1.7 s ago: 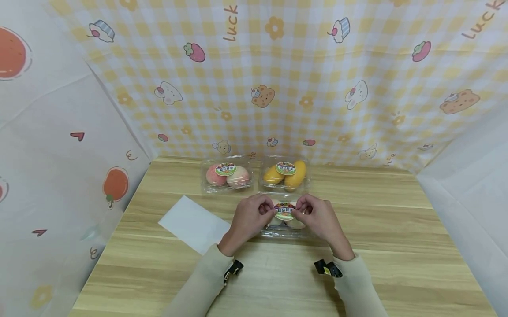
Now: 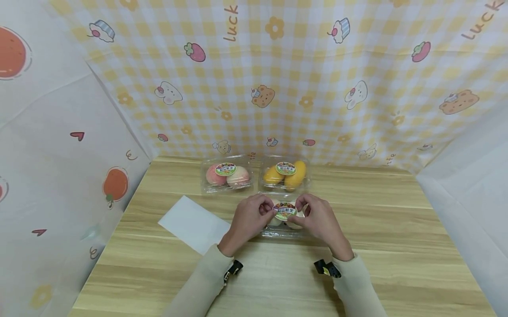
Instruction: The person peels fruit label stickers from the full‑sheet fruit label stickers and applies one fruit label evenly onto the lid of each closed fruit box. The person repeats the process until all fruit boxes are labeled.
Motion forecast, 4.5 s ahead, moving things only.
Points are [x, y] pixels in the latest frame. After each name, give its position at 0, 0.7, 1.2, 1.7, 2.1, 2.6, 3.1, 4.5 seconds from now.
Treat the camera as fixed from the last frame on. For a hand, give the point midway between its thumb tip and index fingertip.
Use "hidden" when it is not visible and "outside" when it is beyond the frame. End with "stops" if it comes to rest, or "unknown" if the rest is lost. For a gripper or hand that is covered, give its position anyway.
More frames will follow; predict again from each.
left hand: [272, 211] [272, 210] [271, 210] [272, 209] [272, 210] [273, 211] [275, 213] [260, 205]
right hand: [290, 216] [290, 213] [292, 211] [291, 212] [291, 212] [290, 212] [286, 215] [299, 210]

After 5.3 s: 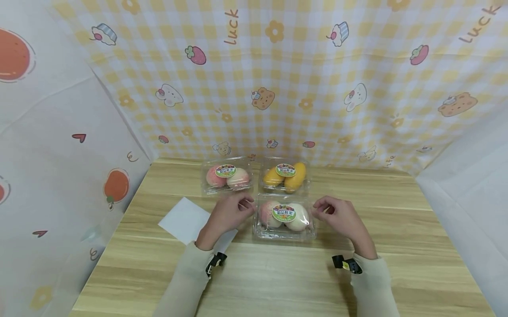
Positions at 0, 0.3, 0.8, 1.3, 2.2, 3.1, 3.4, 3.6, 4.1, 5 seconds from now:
oval fruit label sticker: [283, 212] [283, 212] [283, 212] [283, 212] [283, 212] [285, 212] [288, 213] [291, 213] [296, 214] [299, 214]
clear plastic box of peaches: [284, 218] [284, 218] [285, 218] [285, 218] [284, 218] [286, 218] [288, 218] [291, 218] [296, 219] [300, 219]
left hand: [250, 207] [252, 209] [254, 212] [253, 210] [252, 211] [253, 212] [255, 213] [258, 213] [263, 213] [268, 214]
right hand: [311, 212] [310, 215] [309, 217] [311, 214] [312, 215] [313, 215] [316, 215] [318, 215] [323, 216] [327, 216]

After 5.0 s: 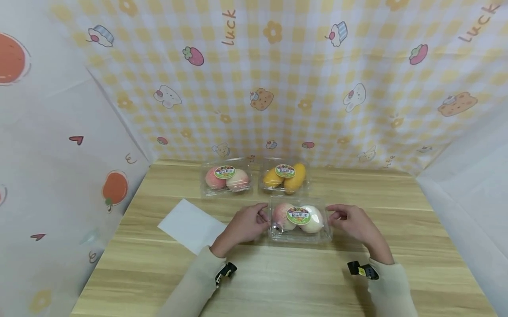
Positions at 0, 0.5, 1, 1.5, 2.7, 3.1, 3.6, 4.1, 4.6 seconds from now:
oval fruit label sticker: [298, 215] [301, 214] [311, 217] [325, 219] [345, 213] [347, 208] [349, 202] [350, 198] [351, 194]
clear plastic box of peaches: [299, 220] [301, 220] [311, 222] [325, 224] [344, 218] [346, 213] [347, 208] [349, 202] [350, 198]
left hand: [267, 215] [268, 213] [280, 217] [295, 220] [320, 217] [321, 211] [323, 203] [323, 198] [324, 194]
right hand: [327, 217] [328, 216] [338, 217] [353, 220] [374, 218] [373, 213] [365, 216] [362, 212] [366, 207]

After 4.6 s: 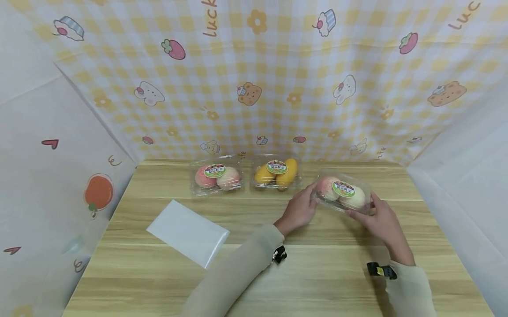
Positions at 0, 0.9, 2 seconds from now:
left hand: [317, 189] [315, 182] [311, 200]

